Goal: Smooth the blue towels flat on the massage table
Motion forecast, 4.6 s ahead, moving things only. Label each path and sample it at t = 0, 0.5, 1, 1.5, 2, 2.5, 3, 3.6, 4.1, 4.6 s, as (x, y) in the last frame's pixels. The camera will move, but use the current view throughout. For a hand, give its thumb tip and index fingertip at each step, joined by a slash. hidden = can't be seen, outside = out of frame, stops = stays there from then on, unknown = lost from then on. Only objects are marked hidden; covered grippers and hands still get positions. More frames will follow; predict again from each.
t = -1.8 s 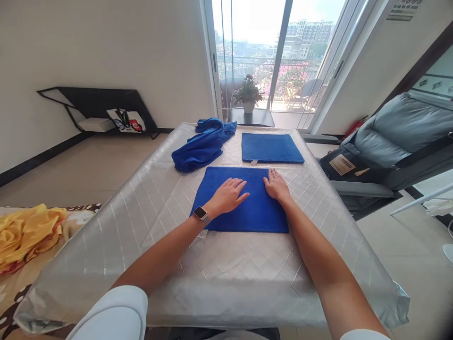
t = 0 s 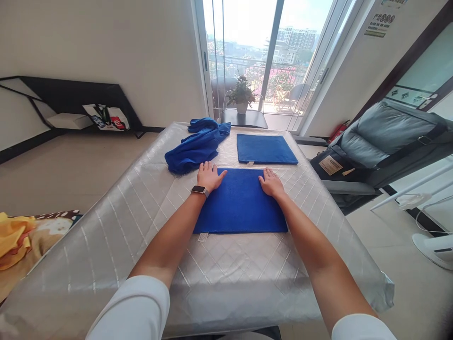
left hand: (227, 171)/(218, 165) (267, 177)/(261, 171) (229, 174)/(224, 167) (226, 174)/(219, 167) (224, 174)/(216, 167) (272, 180)/(268, 176) (221, 174)/(213, 168) (216, 175)/(208, 168) stops

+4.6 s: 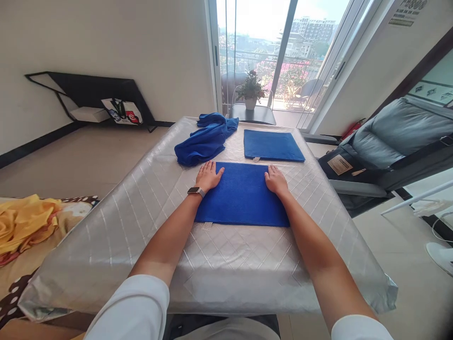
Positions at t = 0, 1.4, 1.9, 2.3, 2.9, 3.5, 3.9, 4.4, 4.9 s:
left hand: (222, 169)/(214, 162) (221, 170)/(213, 163) (222, 170)/(213, 163) (222, 168)/(212, 162) (248, 185)/(240, 175) (222, 184)/(212, 175) (221, 187)/(212, 176) (273, 199)/(269, 186) (220, 207)/(212, 191)
right hand: (266, 173)/(269, 166) (266, 173)/(269, 166) (266, 181)/(271, 173) (265, 184)/(270, 175) (265, 184)/(269, 176) (268, 186)/(271, 176) (265, 197)/(271, 187) stops

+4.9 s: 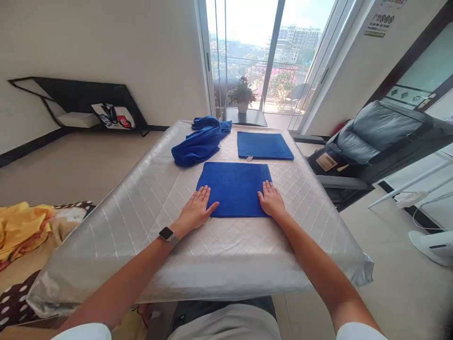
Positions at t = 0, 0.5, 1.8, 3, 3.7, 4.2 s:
left hand: (217, 203)/(209, 189) (217, 203)/(209, 189) (222, 208)/(218, 192) (222, 211)/(216, 195) (221, 212)/(216, 196) (219, 215)/(212, 199)
right hand: (259, 192)/(264, 183) (261, 205)/(266, 194) (261, 206)/(266, 194) (263, 206)/(266, 195) (259, 187)/(264, 179) (259, 189)/(264, 180)

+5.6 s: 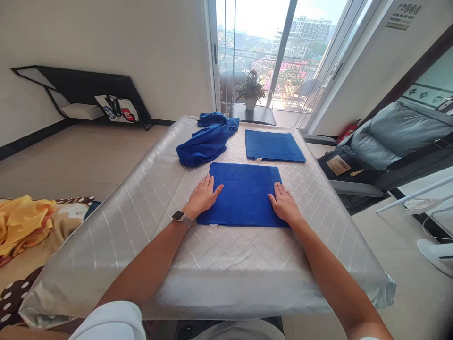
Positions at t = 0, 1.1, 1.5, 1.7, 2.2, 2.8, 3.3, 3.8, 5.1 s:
left hand: (222, 187)/(212, 177) (221, 188)/(212, 178) (273, 182)/(266, 174) (274, 182)/(267, 174) (225, 178)/(214, 169) (226, 178)/(216, 169) (225, 178)/(215, 169) (281, 176)/(275, 169) (229, 171)/(220, 164)
right hand: (271, 195)/(275, 185) (268, 181)/(271, 174) (269, 182)/(272, 173) (269, 182)/(271, 173) (268, 181)/(272, 173) (267, 174)/(271, 166) stops

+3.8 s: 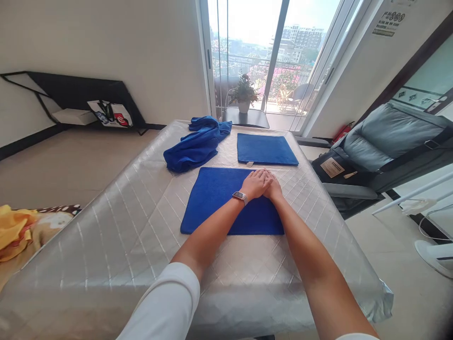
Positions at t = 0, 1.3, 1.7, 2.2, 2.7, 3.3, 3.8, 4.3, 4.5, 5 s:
left hand: (272, 180)/(266, 172) (218, 175)/(210, 168) (218, 175)/(210, 168) (217, 175)/(206, 168) (272, 187)/(270, 179) (216, 181)/(207, 173) (217, 182)/(208, 173) (217, 181)/(209, 173) (220, 179)/(210, 172) (263, 178)/(257, 172)
right hand: (260, 181)/(261, 171) (259, 179)/(261, 170) (259, 188)/(264, 180) (258, 187)/(263, 179) (260, 191)/(263, 179) (258, 187)/(264, 179) (257, 180)/(261, 172) stops

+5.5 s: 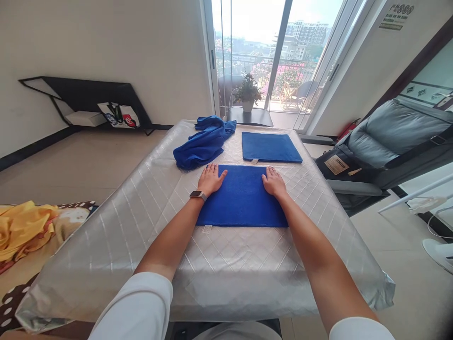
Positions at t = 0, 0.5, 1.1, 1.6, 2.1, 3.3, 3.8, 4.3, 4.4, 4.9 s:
left hand: (225, 171)/(216, 165) (226, 172)/(217, 165) (231, 169)/(226, 164) (262, 180)/(254, 172) (223, 180)/(213, 173) (251, 190)/(244, 176) (253, 191)/(247, 179) (223, 193)/(214, 181) stops

